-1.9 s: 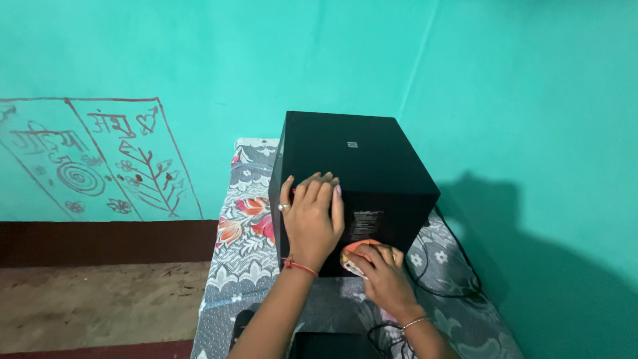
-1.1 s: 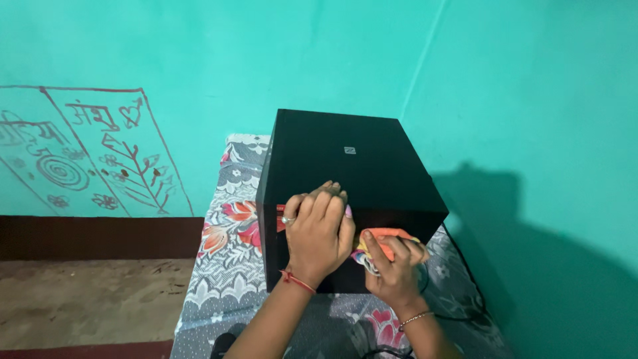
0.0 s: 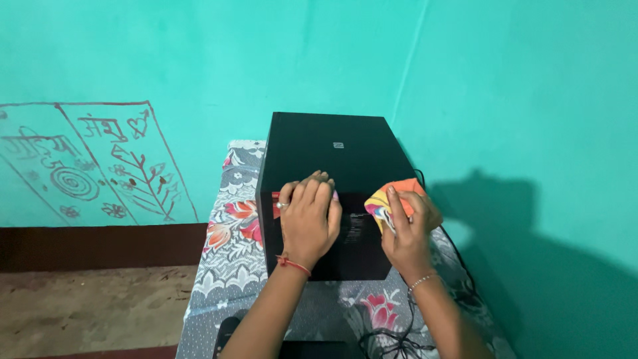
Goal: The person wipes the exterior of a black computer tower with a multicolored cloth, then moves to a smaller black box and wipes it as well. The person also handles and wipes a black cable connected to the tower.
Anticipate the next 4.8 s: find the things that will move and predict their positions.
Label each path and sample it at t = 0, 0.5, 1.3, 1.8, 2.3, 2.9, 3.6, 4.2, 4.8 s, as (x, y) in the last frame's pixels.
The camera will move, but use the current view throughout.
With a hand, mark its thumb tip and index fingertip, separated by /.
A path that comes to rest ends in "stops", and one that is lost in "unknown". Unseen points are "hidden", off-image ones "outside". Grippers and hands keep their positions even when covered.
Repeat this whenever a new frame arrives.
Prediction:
multicolored cloth: (393, 200) (382, 233) (408, 220) (394, 253) (388, 277) (364, 288) (377, 298) (400, 295) (429, 225)
left hand: (334, 195)/(332, 184) (335, 198)/(333, 184) (334, 195)/(332, 184) (331, 196)/(330, 184) (331, 197)/(329, 187) (330, 198)/(327, 185) (335, 201)/(333, 184) (332, 204)/(331, 185) (336, 208)/(328, 181)
right hand: (390, 222)/(392, 198) (376, 243)/(372, 224) (406, 217)/(421, 207) (393, 255)/(402, 247) (386, 279)/(393, 271) (366, 302)/(363, 284) (371, 284)/(385, 284) (399, 281)/(412, 288) (442, 218)/(440, 217)

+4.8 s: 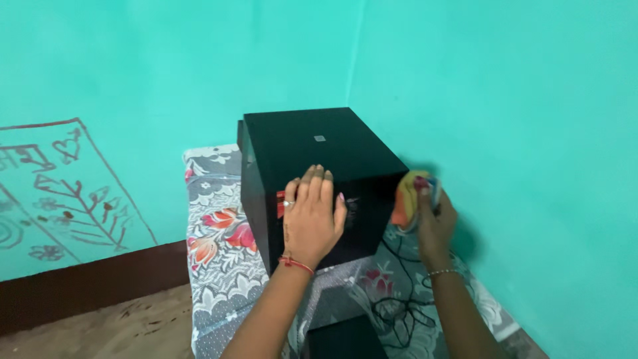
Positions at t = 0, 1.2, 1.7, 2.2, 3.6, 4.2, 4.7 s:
multicolored cloth: (414, 197) (403, 176) (368, 141) (347, 119) (365, 136) (383, 155) (398, 166)
left hand: (340, 195)/(328, 172) (350, 170)/(341, 156) (354, 144)/(339, 130) (351, 143)/(337, 128) (356, 143)/(343, 128) (358, 142)/(344, 128) (356, 143)/(340, 142)
right hand: (425, 189)/(420, 189) (410, 160)/(399, 157) (374, 130)/(367, 123) (348, 112)/(342, 112) (362, 125)/(358, 124) (377, 140)/(371, 138) (391, 149)/(380, 148)

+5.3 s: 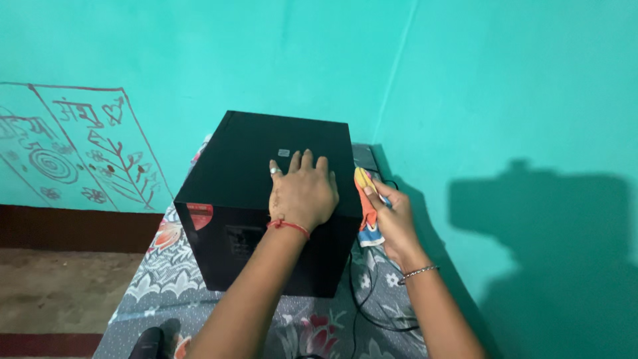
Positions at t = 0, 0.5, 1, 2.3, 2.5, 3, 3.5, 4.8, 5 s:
multicolored cloth: (368, 206) (374, 235) (368, 240) (349, 298) (350, 300) (356, 285) (357, 233) (354, 257) (367, 220)
left hand: (331, 175)/(320, 165) (327, 172)/(318, 162) (347, 191)/(341, 176) (345, 187)/(342, 175) (346, 186)/(342, 174) (351, 189)/(341, 173) (354, 187)/(342, 177) (354, 186)/(351, 155) (342, 186)/(342, 167)
right hand: (366, 189)/(361, 178) (370, 219)/(366, 202) (365, 229)/(371, 213) (347, 287)/(344, 276) (343, 290)/(342, 285) (356, 277)/(355, 268) (352, 224)/(351, 206) (351, 247)/(345, 230) (368, 224)/(374, 193)

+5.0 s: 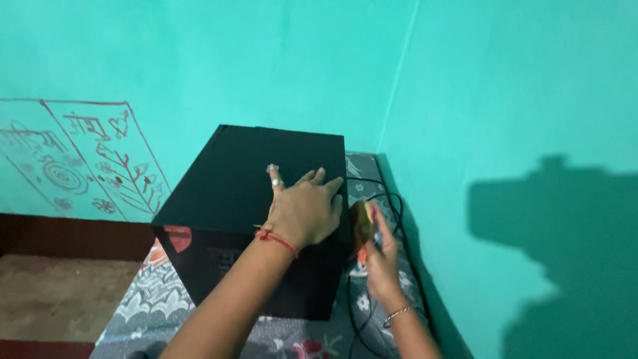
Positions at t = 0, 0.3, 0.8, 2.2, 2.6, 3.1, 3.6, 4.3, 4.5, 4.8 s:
multicolored cloth: (363, 235) (362, 178) (353, 161) (360, 213) (353, 266) (346, 283) (339, 294) hidden hidden hidden
left hand: (332, 202)/(335, 181) (329, 191)/(330, 169) (334, 192)/(334, 168) (337, 190)/(336, 169) (339, 187)/(338, 169) (339, 188)/(339, 170) (339, 189)/(338, 169) stops
right hand: (363, 240)/(371, 207) (363, 172)/(366, 157) (351, 168)/(349, 155) (348, 215)/(346, 197) (354, 264)/(349, 264) (349, 289)/(349, 279) (338, 302)/(345, 285) (338, 265)/(338, 254) (335, 254)/(336, 244) (328, 242)/(329, 235)

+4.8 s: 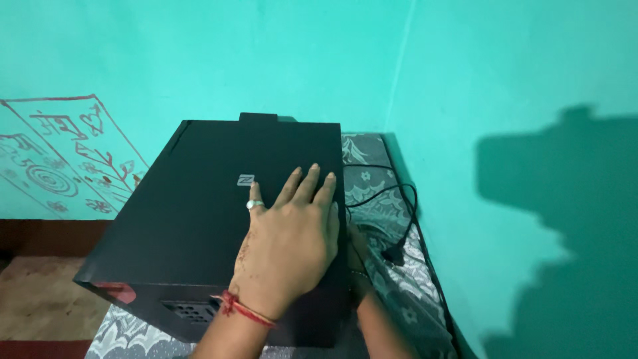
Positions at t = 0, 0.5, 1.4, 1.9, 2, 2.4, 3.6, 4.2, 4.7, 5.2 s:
multicolored cloth: hidden hidden (349, 317) (355, 311) (359, 300) (371, 192) (357, 172) (357, 195) (356, 213) (371, 191)
left hand: (329, 217)/(327, 178) (326, 216)/(324, 181) (322, 204)/(321, 178) (322, 200)/(318, 171) (327, 187)/(327, 164) (330, 172)/(332, 139) (335, 182)/(334, 141) (337, 176)/(336, 141) (340, 166)/(338, 137) (337, 162)/(333, 135)
right hand: (335, 243)/(336, 233) (349, 266)/(350, 258) (354, 323)/(358, 307) (359, 289)/(356, 281) (362, 276)/(355, 263) (376, 186)/(381, 165) (343, 178)/(343, 156) (352, 223)/(344, 220) (347, 215)/(343, 208) (377, 199)/(382, 169)

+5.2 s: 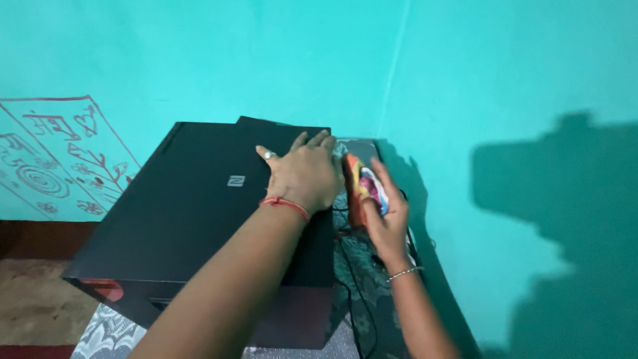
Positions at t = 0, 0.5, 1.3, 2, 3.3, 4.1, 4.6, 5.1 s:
multicolored cloth: (363, 190) (349, 216) (349, 243) (345, 254) (344, 250) (339, 254) (341, 248) (350, 248)
right hand: (368, 199)/(373, 170) (347, 208)/(338, 206) (337, 247)/(346, 217) (345, 244)/(346, 234) (339, 252)/(341, 238) (334, 267)/(325, 253) (337, 251)/(335, 231) (343, 253)/(339, 240)

